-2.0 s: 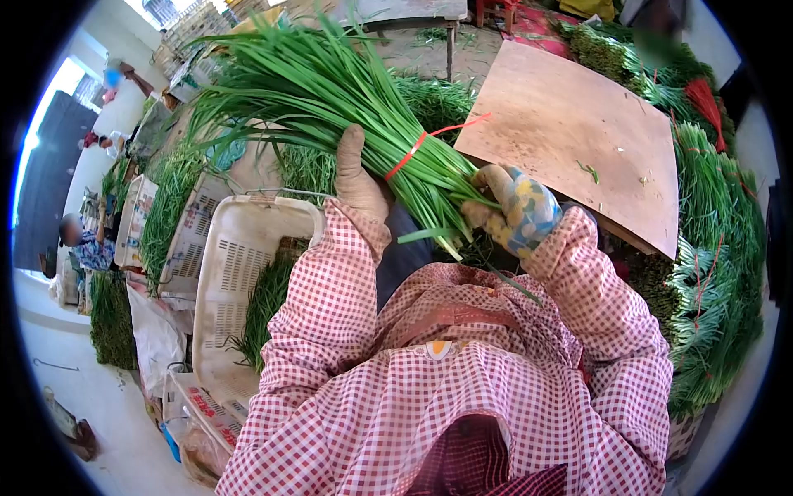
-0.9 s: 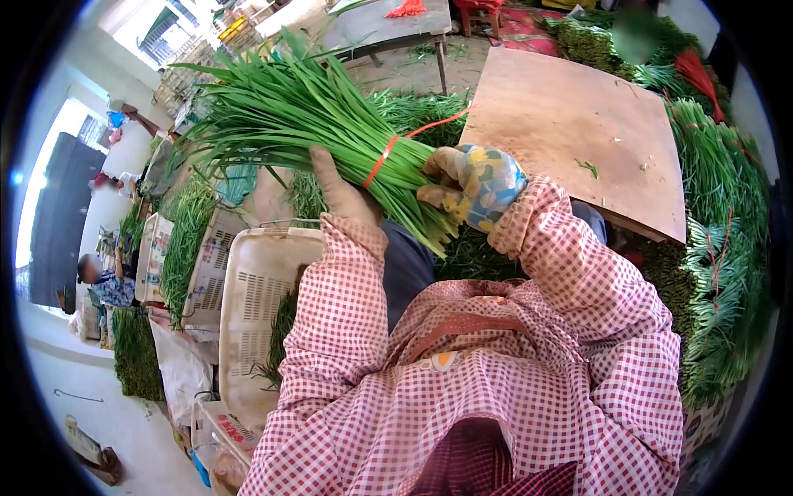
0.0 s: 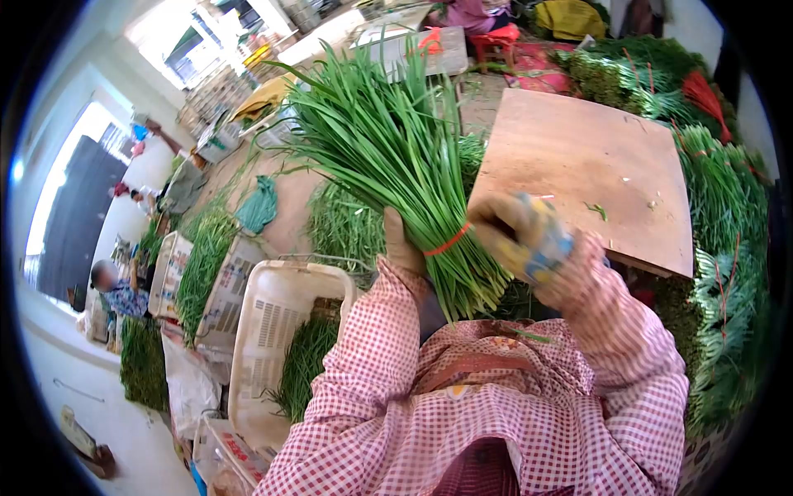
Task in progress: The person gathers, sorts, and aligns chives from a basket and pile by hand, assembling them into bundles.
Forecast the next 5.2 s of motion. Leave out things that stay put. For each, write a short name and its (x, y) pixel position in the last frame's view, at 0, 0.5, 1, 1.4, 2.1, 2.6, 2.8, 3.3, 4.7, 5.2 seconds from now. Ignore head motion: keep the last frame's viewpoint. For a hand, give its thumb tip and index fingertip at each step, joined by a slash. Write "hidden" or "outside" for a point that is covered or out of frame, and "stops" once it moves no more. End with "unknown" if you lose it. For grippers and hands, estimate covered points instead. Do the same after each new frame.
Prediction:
chive bundle tied with red string: (409, 186) (438, 194) (444, 211) (383, 195) (431, 195) (485, 148) (475, 187) (480, 195) (658, 283) (752, 348)
left hand: (384, 208)/(435, 185) (429, 232)/(470, 203) (417, 225)/(458, 209) (352, 200)/(400, 187) (406, 184)/(443, 183) (425, 180)/(455, 191) (440, 206)/(499, 214) (467, 205)/(497, 204) (679, 338)/(679, 313) (640, 253)/(628, 235)
right hand: (481, 232)/(480, 218) (467, 185)/(471, 188) (470, 194)/(465, 190) (516, 364)/(507, 350) (538, 275)/(533, 267) (555, 249)/(531, 195) (539, 269)/(508, 224) (528, 258)/(516, 225) (647, 373)/(689, 321) (710, 376)/(727, 364)

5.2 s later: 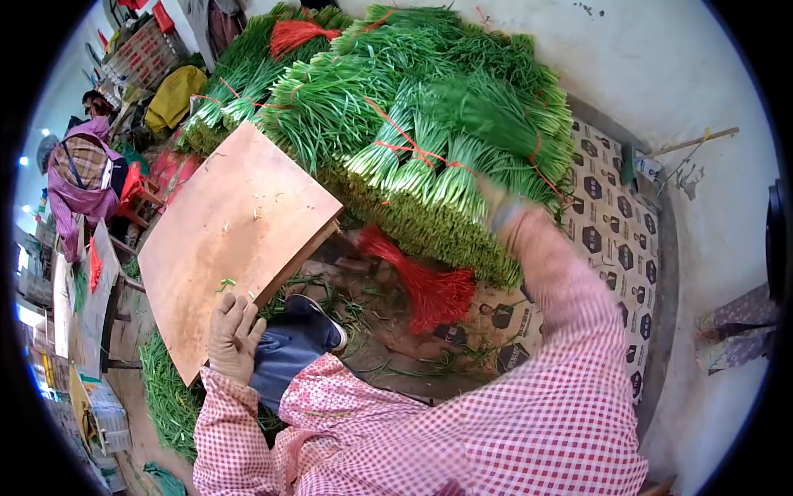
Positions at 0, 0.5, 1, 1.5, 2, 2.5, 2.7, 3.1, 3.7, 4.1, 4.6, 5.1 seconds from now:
chive bundle tied with red string: (502, 122) (512, 138) (512, 138) hidden hidden hidden hidden hidden hidden hidden hidden hidden
single red tie string: hidden hidden hidden hidden (217, 267) (229, 297) (225, 296) (170, 437) hidden hidden hidden hidden
left hand: (235, 307)/(232, 293) (299, 284)/(293, 245) (291, 268)/(291, 223) (304, 280)/(293, 242) (181, 424)/(158, 415) outside outside outside outside (275, 472)/(267, 479) (278, 480)/(277, 482) (286, 474)/(277, 467)
right hand: (479, 210)/(485, 175) (457, 387)/(466, 376) (466, 337)/(474, 329) (433, 357)/(431, 347) (205, 209)/(200, 207) (218, 299)/(198, 273) (213, 288)/(195, 281) (225, 485)/(213, 474) (231, 492)/(211, 491) stops

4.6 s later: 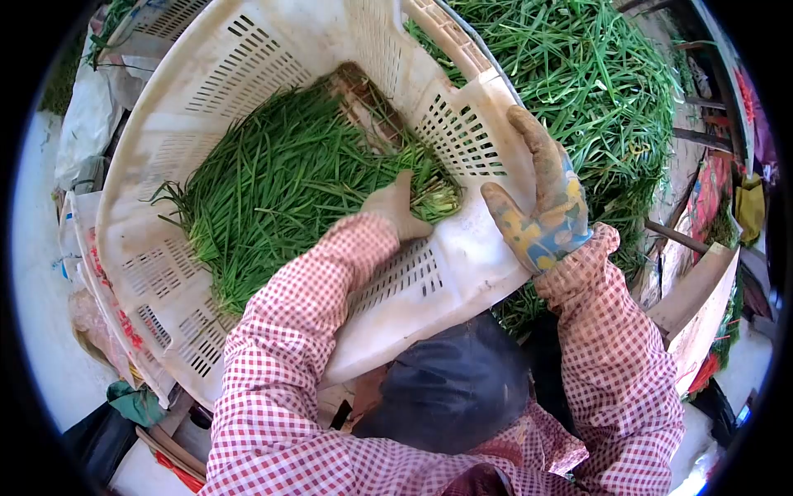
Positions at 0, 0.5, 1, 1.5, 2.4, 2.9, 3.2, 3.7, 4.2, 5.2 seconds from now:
white plastic basket: (316, 192) (343, 182) (356, 184) (333, 200) (243, 237) stops
untied bunch of chives: (403, 198) (410, 215) (413, 219) (392, 250) (299, 237) (349, 215) (351, 231) hidden (694, 446) outside
left hand: (430, 231)/(404, 183) (428, 231)/(427, 183) (439, 212)/(430, 192) (410, 268)/(422, 193) (290, 230)/(319, 172) (388, 205)/(375, 154) (374, 252)/(324, 164) (340, 288)/(323, 246) (408, 421)/(418, 405) outside/(641, 452)
right hand: (493, 190)/(516, 119) (495, 188)/(518, 114) (495, 188)/(518, 118) (494, 189)/(513, 115) (383, 224)/(389, 127) (302, 182)/(329, 130) (322, 164)/(332, 124) unknown

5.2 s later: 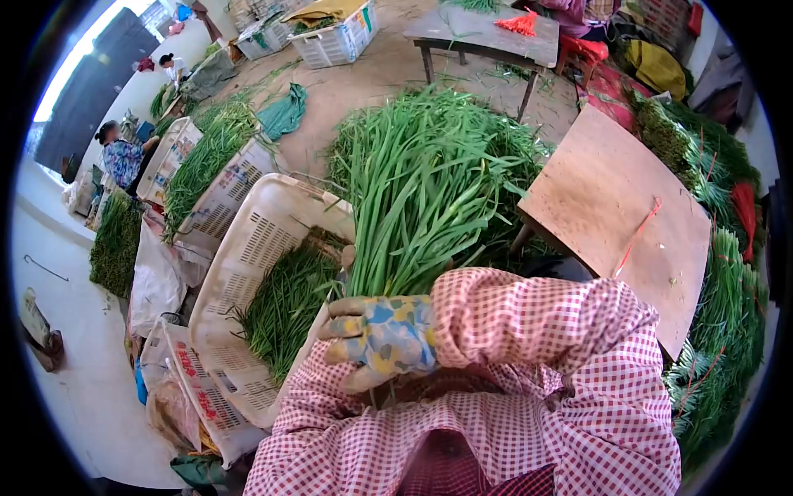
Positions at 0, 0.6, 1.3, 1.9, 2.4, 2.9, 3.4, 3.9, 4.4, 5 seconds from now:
untied bunch of chives: (403, 236) (514, 155) (608, 102) (636, 98) (597, 70) (467, 230) (437, 263) (433, 309) (420, 317) (429, 318)
handful of stray chive leaves: hidden hidden hidden hidden hidden hidden hidden (494, 184) (460, 238) (415, 257)
left hand: (351, 251)/(407, 231) (492, 224)/(514, 183) (621, 132)/(622, 125) (558, 160)/(541, 106) (505, 105)/(527, 155) (456, 223)/(481, 216) (411, 354)/(423, 313) (428, 400)/(442, 356) (431, 393)/(441, 355) (440, 373)/(454, 351)
right hand: (367, 389)/(327, 358) (560, 147)/(536, 149) (631, 105)/(607, 95) (634, 52)/(624, 41) (593, 14)/outside (446, 305)/(441, 285) (541, 235)/(473, 210) (488, 188)/(483, 194) (463, 292)/(454, 268) (433, 279)/(418, 242)

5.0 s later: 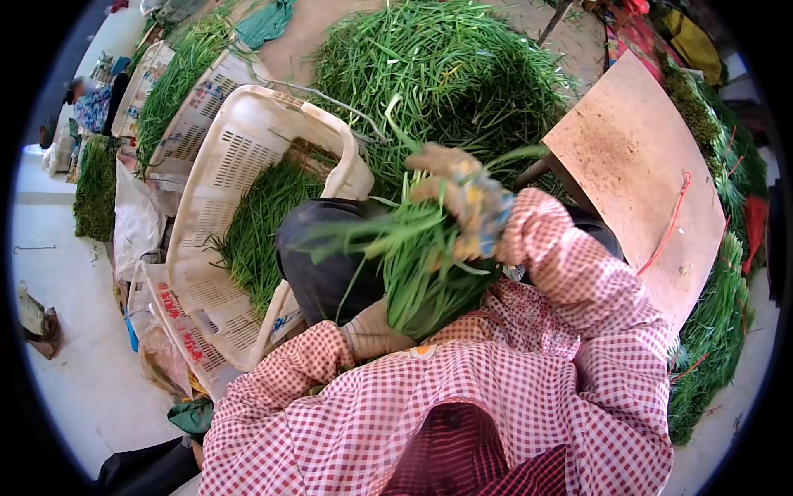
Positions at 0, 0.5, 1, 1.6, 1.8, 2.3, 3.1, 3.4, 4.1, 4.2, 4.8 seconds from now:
untied bunch of chives: (428, 273) (447, 258) (457, 280) (483, 279) (474, 265) (462, 270) (421, 259) (423, 258) (442, 268) stops
handful of stray chive leaves: (415, 198) (459, 90) (430, 200) (397, 196) (423, 141) (535, 77) (462, 168) (482, 133) (448, 157) (443, 162) (469, 101)
left hand: (434, 335)/(451, 307) (434, 341)/(441, 312) (429, 349)/(420, 323) (418, 354)/(415, 326) (418, 350)/(421, 312) (439, 356)/(443, 305) (420, 344)/(403, 294) (419, 346)/(427, 299) (423, 341)/(438, 304) unknown
right hand: (438, 230)/(420, 178) (448, 91)/(438, 102) (452, 196)/(461, 193) (422, 210)/(399, 215) (447, 137)/(401, 157) (516, 92)/(513, 99) (455, 216)/(455, 207) (495, 169)/(487, 152) (468, 196)/(441, 174) (460, 210)/(446, 188) (474, 116)/(460, 105)

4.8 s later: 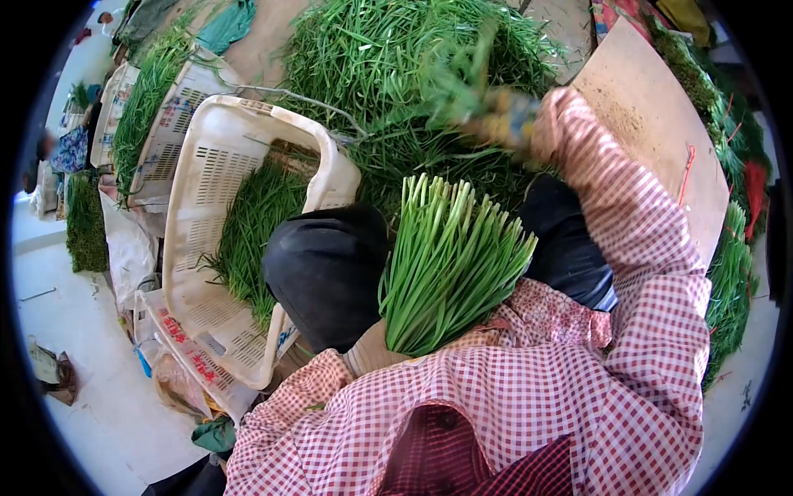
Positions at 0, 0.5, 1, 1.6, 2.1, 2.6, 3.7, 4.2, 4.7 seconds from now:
untied bunch of chives: (446, 267) (432, 265) (424, 269) (411, 272) (382, 266) (387, 266) (483, 281) (455, 282) (442, 289)
handful of stray chive leaves: (456, 87) (477, 91) (519, 77) (551, 74) (546, 156) (484, 103) hidden hidden hidden
left hand: (432, 350)/(442, 309) (425, 356)/(435, 312) (421, 366)/(428, 320) (396, 375)/(410, 319) (386, 371)/(402, 312) (379, 380)/(392, 319) (423, 349)/(443, 284) (434, 345)/(439, 294) (436, 347)/(439, 293)
right hand: (464, 104)/(446, 92) (473, 132)/(470, 128) (518, 108)/(492, 96) (534, 99)/(523, 99) (522, 196)/(516, 183) (480, 147)/(486, 128) (510, 153)/(460, 154) (491, 273)/(505, 197) (467, 240)/(467, 240)

